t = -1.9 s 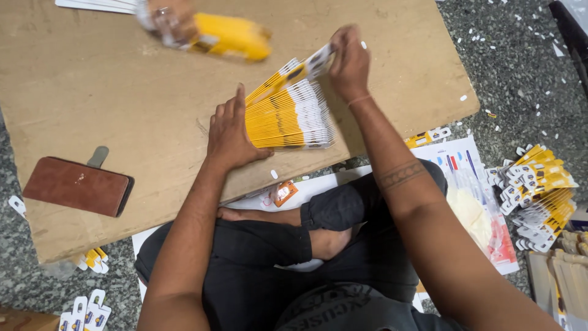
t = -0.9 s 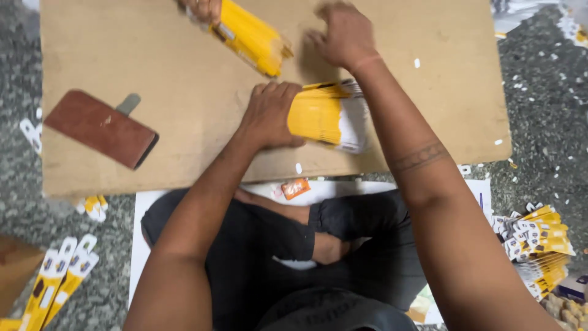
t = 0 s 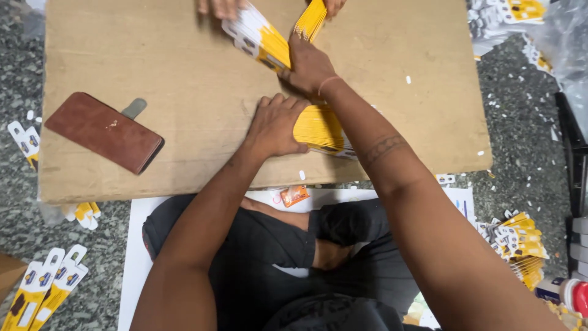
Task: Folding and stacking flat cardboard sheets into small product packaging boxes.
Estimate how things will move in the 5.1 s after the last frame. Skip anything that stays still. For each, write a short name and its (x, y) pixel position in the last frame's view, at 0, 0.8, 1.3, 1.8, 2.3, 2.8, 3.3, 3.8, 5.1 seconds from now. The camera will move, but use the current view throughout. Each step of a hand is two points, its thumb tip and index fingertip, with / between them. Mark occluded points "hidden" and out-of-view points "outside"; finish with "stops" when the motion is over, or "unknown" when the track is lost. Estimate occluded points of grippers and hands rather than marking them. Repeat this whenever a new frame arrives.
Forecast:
large stack of yellow and white cardboard sleeves: (317, 129) (319, 105) (330, 111) (332, 135) (340, 139) (339, 138) (323, 119) (324, 123) (330, 130)
small bundle of yellow and white cardboard sleeves: (262, 40) (475, 240) hidden hidden hidden hidden hidden hidden hidden
small bundle of yellow and white cardboard sleeves: (312, 17) (312, 17) (312, 17) (312, 17) (312, 17) (332, 81) hidden hidden hidden
left hand: (306, 150)/(306, 103) (300, 137)/(291, 93) (307, 144)/(299, 97) (312, 162)/(311, 118) (277, 58)/(255, 27) (281, 99)/(276, 79) (314, 163)/(291, 94) (323, 170)/(296, 104) (314, 173)/(297, 102)
right hand: (282, 71)/(293, 44) (465, 246)/(462, 240) unknown

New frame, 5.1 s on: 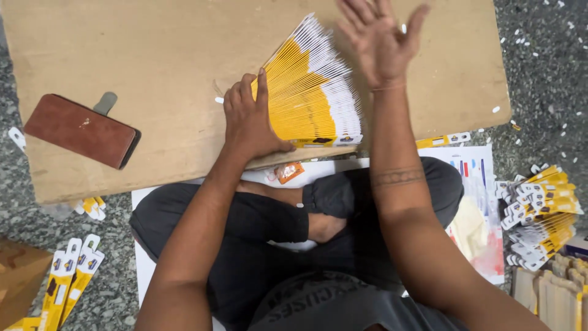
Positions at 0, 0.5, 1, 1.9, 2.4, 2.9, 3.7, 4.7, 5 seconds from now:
large stack of yellow and white cardboard sleeves: (303, 97) (302, 94) (298, 98) (292, 112) (299, 111) (305, 117) (293, 114) (298, 124) (299, 124)
left hand: (291, 148)/(259, 69) (289, 147)/(266, 68) (283, 146)/(263, 66) (275, 156)/(249, 121) (279, 148)/(252, 103) (295, 151)/(294, 74) (317, 118)/(259, 77) (308, 114)/(263, 88) (307, 114)/(262, 88)
right hand: (420, 13)/outside (358, 16)/outside (298, 81)/(308, 31) (291, 143)/(299, 93) (291, 141)/(296, 86) (314, 149)/(332, 116) (322, 121)/(321, 103) (326, 116)/(323, 108) (317, 122)/(325, 109)

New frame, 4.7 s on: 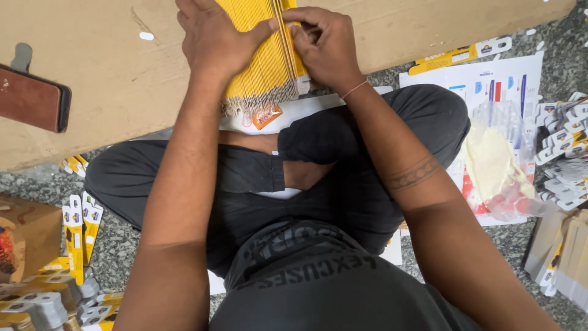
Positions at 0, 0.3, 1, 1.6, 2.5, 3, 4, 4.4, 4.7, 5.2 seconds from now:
left hand: (270, 28)/outside (269, 28)/outside (264, 29)/(218, 6) (263, 30)/(227, 11) (258, 33)/(226, 7) (255, 33)/(226, 4) (250, 38)/(238, 13) (249, 41)/(239, 17) stops
right hand: (292, 28)/(287, 16) (277, 39)/(287, 17) (274, 36)/(283, 19) (284, 36)/(282, 24) (265, 47)/(278, 27) (280, 44)/(273, 28) (256, 53)/(270, 34) (268, 46)/(267, 33) (253, 58)/(267, 38) (261, 52)/(267, 39)

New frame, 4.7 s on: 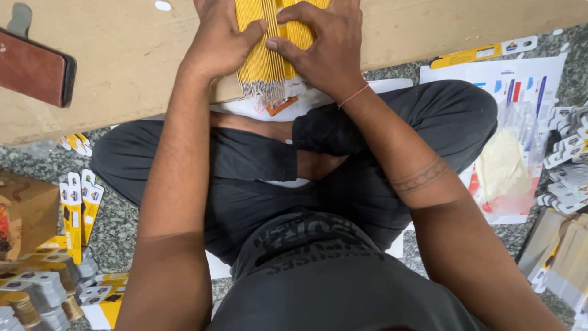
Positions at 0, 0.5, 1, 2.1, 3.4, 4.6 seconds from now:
large stack of yellow and white cardboard sleeves: (276, 29) (276, 28) (278, 31) (286, 11) (300, 0) (266, 50)
left hand: (262, 27)/outside (261, 29)/outside (260, 33)/outside (266, 30)/outside (151, 207)/(145, 197) (255, 62)/(278, 37)
right hand: (269, 43)/(285, 23) (277, 38)/(286, 23) (278, 43)/(290, 20) (273, 40)/outside (296, 45)/outside (283, 123)/(305, 19)

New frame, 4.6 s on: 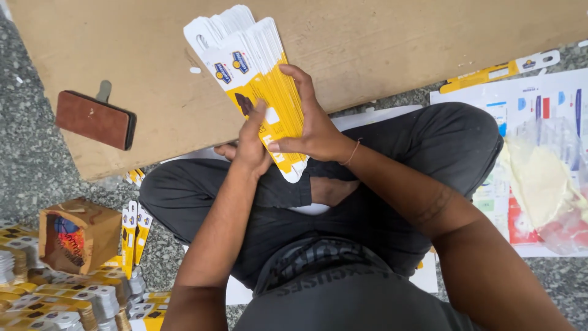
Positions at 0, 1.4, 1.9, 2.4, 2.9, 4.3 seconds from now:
large stack of yellow and white cardboard sleeves: (257, 92) (272, 70) (270, 77) (271, 77) (286, 83) (281, 60)
left hand: (249, 102)/(272, 81) (267, 87)/(259, 53) (271, 85)/(262, 43) (266, 79)/(258, 33) (275, 83)/(275, 75) (278, 112)/(274, 69)
right hand: (271, 146)/(284, 66) (292, 101)/(276, 73) (291, 101)/(276, 75) (293, 101)/(279, 72) (302, 117)/(286, 79) (281, 67)/(276, 29)

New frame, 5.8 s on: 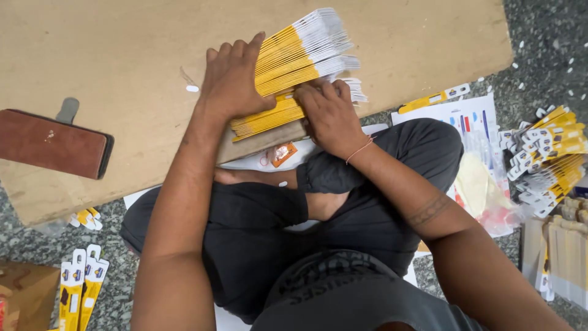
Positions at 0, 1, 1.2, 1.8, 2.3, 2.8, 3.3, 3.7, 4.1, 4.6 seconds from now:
large stack of yellow and white cardboard sleeves: (287, 75) (286, 71) (285, 75) (285, 79) (300, 76) (292, 71) (286, 65) (282, 61) (281, 54) (278, 61)
left hand: (275, 97)/(260, 35) (278, 111)/(266, 71) (274, 111)/(258, 56) (277, 118)/(246, 42) (276, 127)/(240, 45) (270, 117)/(241, 49) (264, 108)/(226, 42) (259, 105)/(230, 42) (258, 105)/(234, 44) (254, 98)/(242, 51)
right hand: (306, 118)/(297, 91) (281, 101)/(287, 37) (297, 120)/(285, 30) (285, 114)/(273, 38) (355, 12)/outside (351, 10)/outside (320, 33)/outside (331, 21)/(315, 2) (332, 19)/outside (322, 28)/outside

